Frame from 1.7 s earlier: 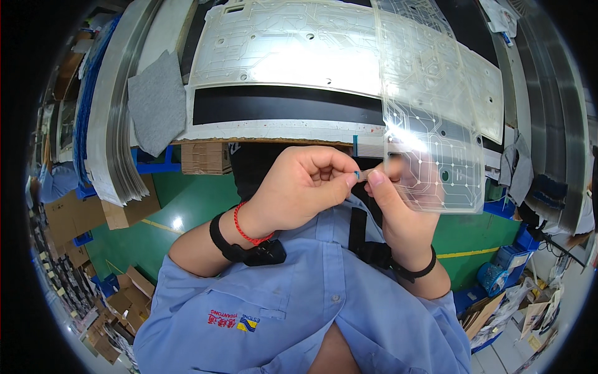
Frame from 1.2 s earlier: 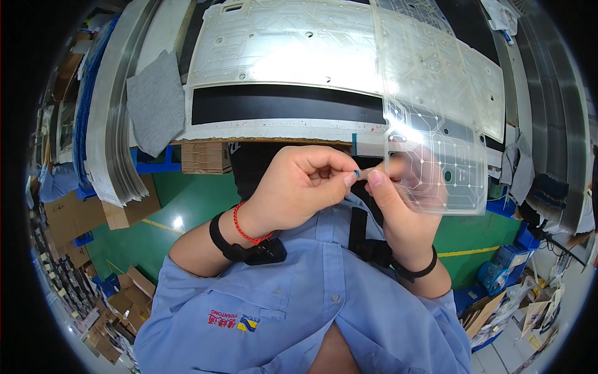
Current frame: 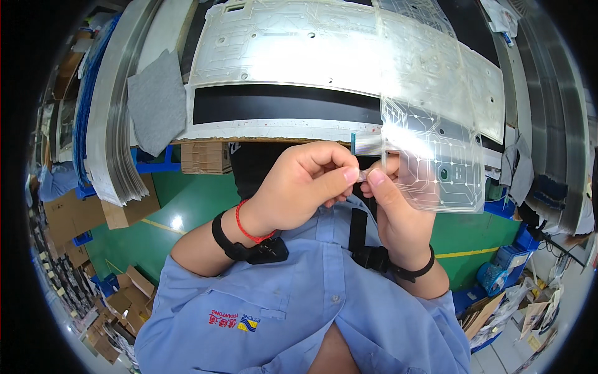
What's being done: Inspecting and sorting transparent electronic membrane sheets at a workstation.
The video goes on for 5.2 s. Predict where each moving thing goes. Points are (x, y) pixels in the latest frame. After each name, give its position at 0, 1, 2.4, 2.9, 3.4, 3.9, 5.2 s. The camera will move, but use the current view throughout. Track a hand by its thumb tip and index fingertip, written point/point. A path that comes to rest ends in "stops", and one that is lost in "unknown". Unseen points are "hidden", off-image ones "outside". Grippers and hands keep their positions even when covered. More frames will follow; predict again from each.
transparent circuit membrane sheet: (427, 93) (424, 97) (424, 99) (431, 102) (432, 105) stops
left hand: (352, 172)/(356, 179) (349, 171)/(349, 179) (350, 176)/(351, 181) (368, 179)/(368, 187) (365, 179)/(367, 185) (364, 181)/(370, 182) (360, 180)/(363, 182)
right hand: (377, 177)/(380, 165) (370, 174)/(373, 172) (371, 176)/(375, 176) (378, 190)/(392, 159) (385, 185)/(394, 154) (382, 183)/(395, 159) (373, 186)/(398, 155)

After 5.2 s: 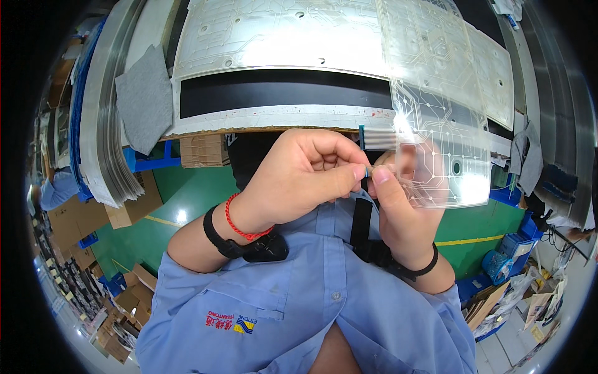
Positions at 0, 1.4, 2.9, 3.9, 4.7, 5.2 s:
left hand: (360, 171)/(363, 172) (344, 175)/(353, 166) (352, 172)/(358, 161) (352, 173)/(360, 158) (350, 175)/(356, 163) (352, 191)/(354, 177)
right hand: (375, 177)/(401, 142) (372, 177)/(372, 167) (363, 187)/(365, 173) (372, 181)/(375, 163) (370, 185)/(368, 167) (361, 199)/(364, 182)

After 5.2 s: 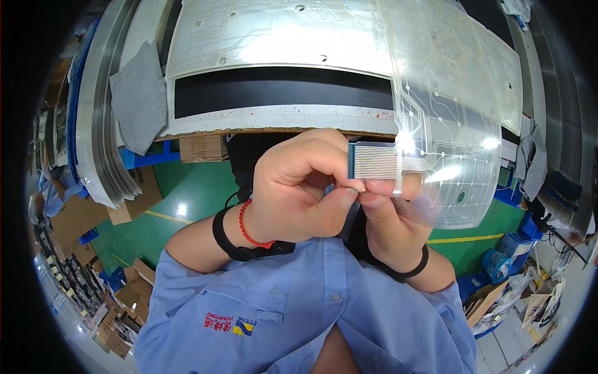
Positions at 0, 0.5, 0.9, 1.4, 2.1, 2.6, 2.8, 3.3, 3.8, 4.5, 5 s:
left hand: (353, 199)/(356, 185) (340, 176)/(352, 151) (350, 195)/(355, 174) (356, 180)/(354, 192) (349, 169)/(362, 195) (370, 172)/(368, 198) (359, 173)/(366, 193) (353, 166)/(361, 183) (356, 179)/(362, 181) (356, 180)/(363, 176) (352, 173)/(359, 168)
right hand: (362, 208)/(367, 190) (374, 202)/(374, 186) (375, 193)/(375, 179) (372, 191)/(372, 193) (387, 188)/(373, 200) (388, 187)/(378, 202) (390, 185)/(377, 201) (389, 184)/(377, 199) (388, 179)/(376, 195) (384, 181)/(377, 193) (384, 182)/(372, 192)

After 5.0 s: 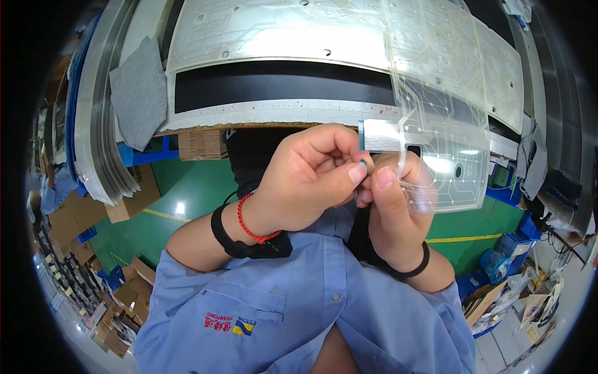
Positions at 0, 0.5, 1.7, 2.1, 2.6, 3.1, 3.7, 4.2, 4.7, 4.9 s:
transparent circuit membrane sheet: (439, 92) (438, 90) (446, 88) (441, 55) hidden (414, 110) (432, 133) (403, 100) outside (347, 26)
left hand: (356, 168)/(363, 164) (353, 168)/(363, 162) (366, 170)/(370, 163) (306, 145)/(323, 149) (257, 108)/(276, 115) (299, 122)/(334, 146) (320, 130)/(354, 165) (280, 109)/(297, 77) (123, 10)/outside (180, 25)/(176, 16)
right hand: (388, 178)/(376, 188) (379, 180)/(375, 186) (380, 220)/(387, 172) (376, 149)/(332, 87) (388, 30)/(399, 58) (399, 122)/(375, 148) (395, 139)/(377, 161) (380, 255)/(404, 154) (580, 127)/(576, 84) (566, 96)/(544, 67)

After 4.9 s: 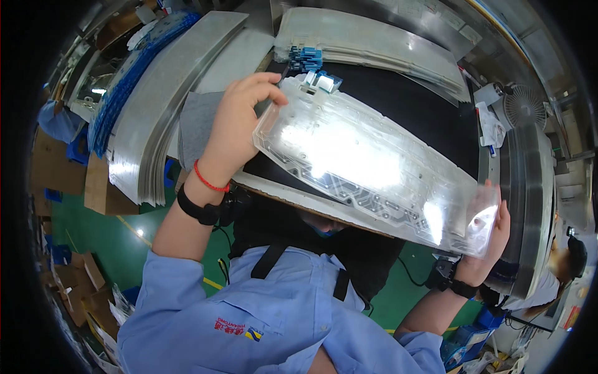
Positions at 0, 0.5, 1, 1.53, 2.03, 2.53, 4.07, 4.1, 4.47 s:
transparent circuit membrane sheet: (374, 164) (361, 163) hidden hidden hidden hidden hidden hidden hidden
stack of membrane sheets with blue tabs: (366, 157) (360, 162) (358, 212) (379, 172) (387, 169) (390, 168) (391, 173) (390, 174) (394, 189)
left hand: (280, 110)/(280, 101) (255, 112)/(266, 100) (238, 200)/(261, 196) (288, 198)/(280, 152) (271, 87)/(297, 78) (277, 90)/(308, 80) (302, 145)/(292, 101) (302, 141)/(293, 103) (306, 155)/(293, 125)
right hand: (505, 204)/(494, 186) (474, 207)/(481, 194) (471, 216)/(480, 197) (476, 227)/(484, 211) (510, 230)/(503, 207) (515, 223)/(506, 207) (473, 228)/(491, 210) (471, 228)/(489, 211) (497, 218)/(511, 205)

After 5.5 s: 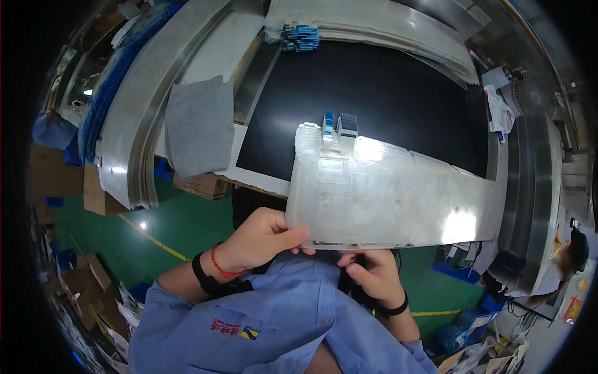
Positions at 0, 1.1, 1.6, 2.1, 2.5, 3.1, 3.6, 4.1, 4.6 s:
left hand: (304, 227)/(313, 243) (308, 244)/(310, 254) (302, 220)/(316, 242) (305, 240)/(310, 247) (307, 228)/(314, 241) (302, 227)/(309, 248) (303, 229)/(307, 246) (304, 227)/(308, 245) (304, 239)/(312, 247)
right hand: (349, 267)/(344, 256) (373, 253)/(359, 237) (363, 258)/(362, 231) (358, 256)/(360, 228) (366, 249)/(369, 220) (358, 240)/(364, 210) (360, 247)/(361, 217) (356, 250)/(360, 221) (353, 253)/(357, 223)

